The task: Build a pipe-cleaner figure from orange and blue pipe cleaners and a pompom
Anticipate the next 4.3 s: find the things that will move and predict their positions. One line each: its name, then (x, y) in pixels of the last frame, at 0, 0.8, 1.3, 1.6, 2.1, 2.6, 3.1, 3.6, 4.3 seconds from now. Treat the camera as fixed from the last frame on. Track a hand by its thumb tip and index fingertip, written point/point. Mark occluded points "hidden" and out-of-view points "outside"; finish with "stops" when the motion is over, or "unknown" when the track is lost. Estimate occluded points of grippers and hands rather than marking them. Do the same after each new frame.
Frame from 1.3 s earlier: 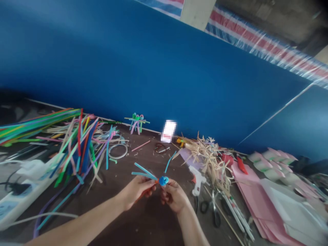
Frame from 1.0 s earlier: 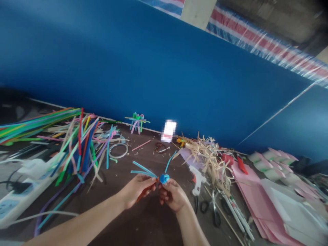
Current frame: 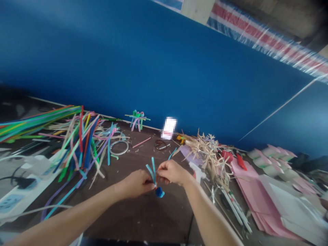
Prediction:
blue and orange pipe-cleaner figure: (156, 187) (151, 173) (153, 173) (154, 174) (154, 178) (163, 175) (156, 181) (151, 181) (148, 185)
left hand: (154, 186)/(153, 191) (152, 170)/(146, 178) (152, 171)/(147, 180) (152, 174)/(149, 180) (151, 181)/(151, 184) (142, 167)/(143, 165) (158, 183)/(157, 178) (155, 182)/(155, 181) (151, 187)/(152, 180)
right hand: (158, 173)/(158, 178) (152, 184)/(150, 188) (152, 188)/(151, 193) (152, 188)/(150, 192) (160, 178)/(157, 174) (164, 172)/(165, 175) (157, 177)/(158, 181) (154, 183)/(153, 184) (158, 186)/(153, 184)

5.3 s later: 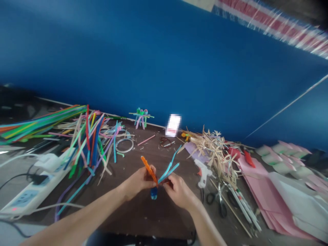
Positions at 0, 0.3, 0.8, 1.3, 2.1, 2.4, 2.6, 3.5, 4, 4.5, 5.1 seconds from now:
blue and orange pipe-cleaner figure: (156, 183) (155, 188) (156, 188) (155, 181) (156, 182) (157, 178) (159, 175) (156, 179) stops
left hand: (159, 186)/(153, 175) (158, 192)/(155, 180) (156, 191)/(155, 181) (156, 183)/(154, 177) (156, 183)/(156, 176) (156, 180)/(160, 173) (155, 179)/(160, 172) (158, 181)/(157, 179) (159, 176)/(156, 181) (160, 178)/(157, 183) (158, 184)/(157, 183)
right hand: (165, 184)/(160, 184) (164, 187)/(156, 187) (161, 188)/(159, 190) (160, 185)/(158, 186) (162, 185)/(158, 187) (163, 183)/(160, 181) (164, 181)/(161, 178) (160, 186)/(157, 183) (162, 184)/(158, 179) (159, 183)/(159, 183) (162, 181)/(160, 186)

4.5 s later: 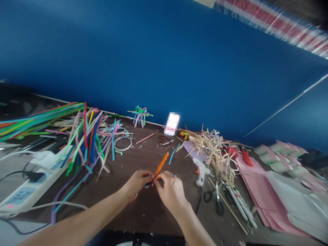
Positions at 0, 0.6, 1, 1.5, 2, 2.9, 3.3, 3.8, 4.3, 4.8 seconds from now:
left hand: (158, 176)/(155, 182) (156, 182)/(155, 181) (155, 180)/(153, 178) (155, 181)/(155, 178) (156, 183)/(155, 180) (155, 186)/(157, 180) (154, 180)/(155, 179) (154, 183)/(154, 182) (155, 189)/(156, 183) (154, 183)/(155, 180)

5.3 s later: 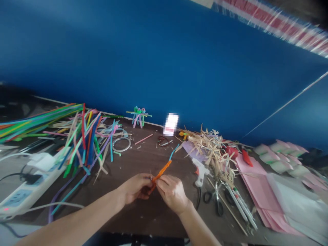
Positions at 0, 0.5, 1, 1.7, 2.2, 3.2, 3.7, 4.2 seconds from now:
left hand: (153, 187)/(155, 184) (154, 185)/(157, 181) (155, 185)/(157, 179) (155, 184)/(155, 182) (154, 180)/(152, 178) (154, 184)/(152, 183) (155, 182)/(153, 181) (154, 180)/(152, 182)
right hand: (157, 184)/(157, 188) (159, 183)/(155, 184) (159, 182)/(156, 184) (157, 182)/(158, 188) (159, 183)/(156, 176) (157, 184)/(154, 181) (157, 187)/(156, 190) (159, 182)/(157, 184)

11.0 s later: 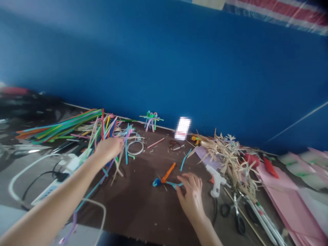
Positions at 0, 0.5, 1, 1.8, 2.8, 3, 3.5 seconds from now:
blue and orange pipe-cleaner figure: (163, 180) (163, 180) (163, 180) (163, 180) (166, 187) (168, 188) (169, 190)
long orange pipe cleaner: hidden hidden (143, 144) (226, 183) (220, 181) (217, 170) (201, 170)
left hand: (124, 145)/(122, 149) (113, 141)/(107, 140) (148, 154)/(147, 155) (161, 174)/(156, 174) (170, 192)/(169, 185) (172, 194)/(171, 188) (172, 196)/(171, 186)
right hand: (179, 186)/(178, 178) (184, 187)/(181, 185) (183, 185)/(179, 184) (192, 193)/(191, 192) (190, 189)/(188, 185) (185, 184)/(183, 183) (182, 179)/(181, 180)

